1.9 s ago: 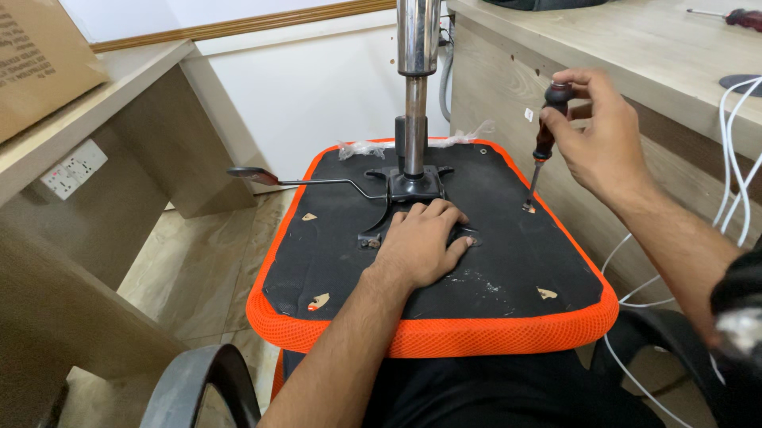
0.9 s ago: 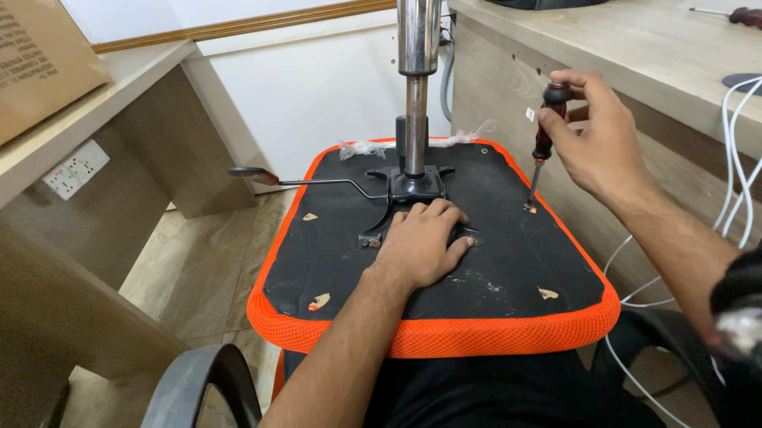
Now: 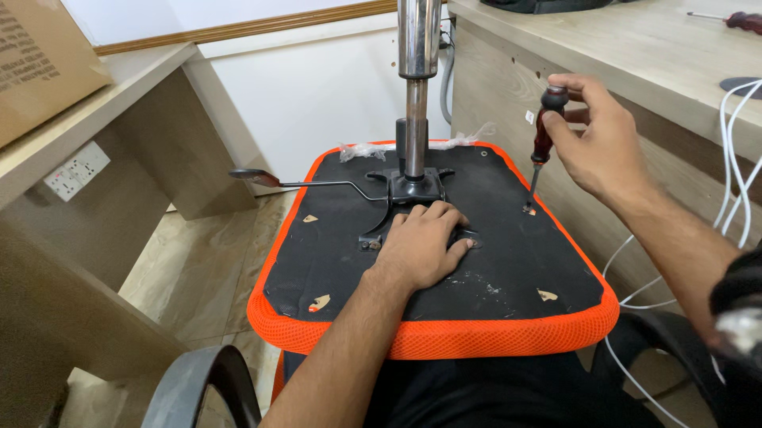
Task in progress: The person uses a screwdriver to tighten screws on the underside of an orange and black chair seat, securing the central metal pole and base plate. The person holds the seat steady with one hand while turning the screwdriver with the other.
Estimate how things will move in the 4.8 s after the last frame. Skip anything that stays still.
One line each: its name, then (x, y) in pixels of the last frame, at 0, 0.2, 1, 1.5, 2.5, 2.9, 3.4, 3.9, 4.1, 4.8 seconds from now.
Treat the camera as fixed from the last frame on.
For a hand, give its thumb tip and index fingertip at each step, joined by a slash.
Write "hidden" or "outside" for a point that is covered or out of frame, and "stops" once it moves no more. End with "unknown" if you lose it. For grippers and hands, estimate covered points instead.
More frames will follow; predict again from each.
right hand: (547, 117)/(553, 83) (544, 117)/(553, 83) (544, 118)/(554, 83) (541, 121)/(550, 86) (535, 125)/(551, 91) (528, 129)/(544, 88) (532, 122)/(546, 89) (531, 123)/(545, 87) (540, 122)/(545, 81) (539, 126)/(546, 88)

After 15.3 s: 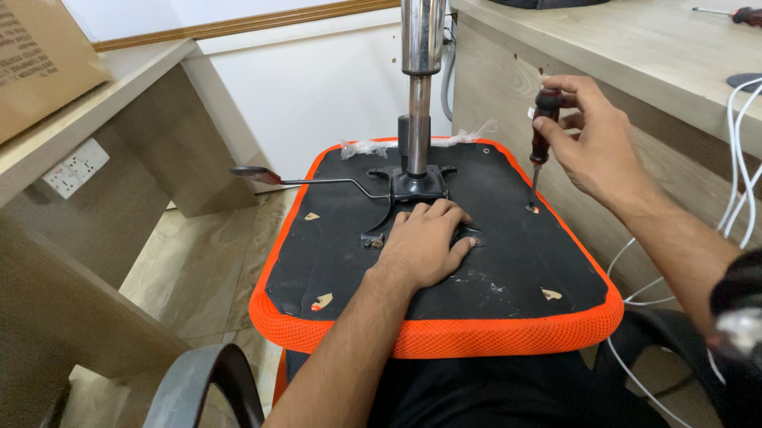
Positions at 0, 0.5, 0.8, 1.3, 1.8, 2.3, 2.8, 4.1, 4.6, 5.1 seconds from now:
red and black screwdriver: (541, 146) (542, 146) (544, 144) (542, 145) (545, 145) (550, 144) (548, 145) (514, 165) (524, 166) (566, 165)
small black screw: (531, 207) (530, 207) (530, 206) (531, 206) (530, 206) (530, 207) (530, 207) (465, 231) (477, 233) hidden
left hand: (472, 243)/(465, 221) (472, 244)/(464, 221) (472, 244)/(465, 222) (471, 244)/(465, 221) (470, 244)/(464, 222) (472, 244)/(464, 221) (472, 243)/(464, 221) (441, 201)/(444, 193) (445, 229)/(454, 220) (452, 233)/(450, 217)
right hand: (539, 124)/(549, 85) (536, 125)/(550, 85) (545, 117)/(554, 81) (541, 121)/(546, 83) (546, 120)/(555, 82) (552, 115)/(563, 80) (541, 122)/(561, 84) (524, 141)/(536, 114) (534, 145)/(535, 119) (581, 139)/(580, 116)

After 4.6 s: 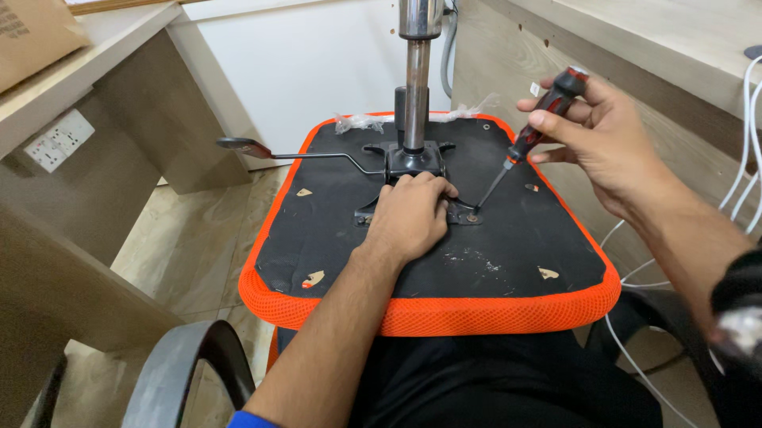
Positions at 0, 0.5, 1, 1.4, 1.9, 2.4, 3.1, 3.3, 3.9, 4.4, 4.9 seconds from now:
red and black screwdriver: (527, 139) (572, 137) (567, 162) (572, 163) (542, 157) (528, 147) (589, 155) stops
left hand: (443, 205)/(452, 197) (451, 210)/(449, 194) (452, 209)/(452, 194) (468, 213)/(464, 203) (467, 215)/(463, 208) (465, 215)/(463, 211) (469, 215)/(467, 214) (475, 219)/(474, 215) (441, 209)/(450, 203) (431, 210)/(448, 198) (442, 204)/(455, 203)
right hand: (539, 116)/(541, 88) (589, 109)/(589, 84) (588, 129)/(580, 121) (572, 138)/(568, 117) (536, 133)/(529, 116) (516, 119)/(524, 100) (567, 132)/(597, 104) (567, 130)/(591, 108) (562, 138)/(566, 123) (560, 142)/(559, 128) (558, 143)/(558, 129)

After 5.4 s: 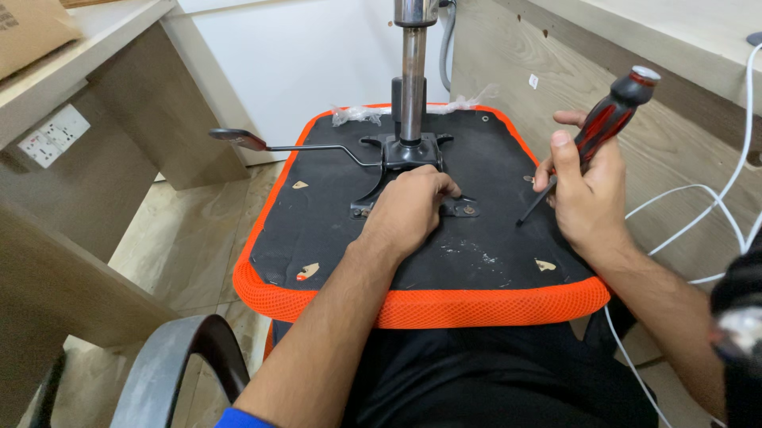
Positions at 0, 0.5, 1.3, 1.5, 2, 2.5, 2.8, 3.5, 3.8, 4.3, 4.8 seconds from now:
left hand: (439, 198)/(453, 194) (429, 206)/(452, 191) (430, 199)/(448, 186) (434, 198)/(448, 187) (425, 208)/(448, 189) (427, 210)/(451, 191) (439, 200)/(456, 183) (440, 199)/(451, 187) (437, 194)/(446, 185) (429, 195)/(448, 185) (436, 196)/(447, 184)

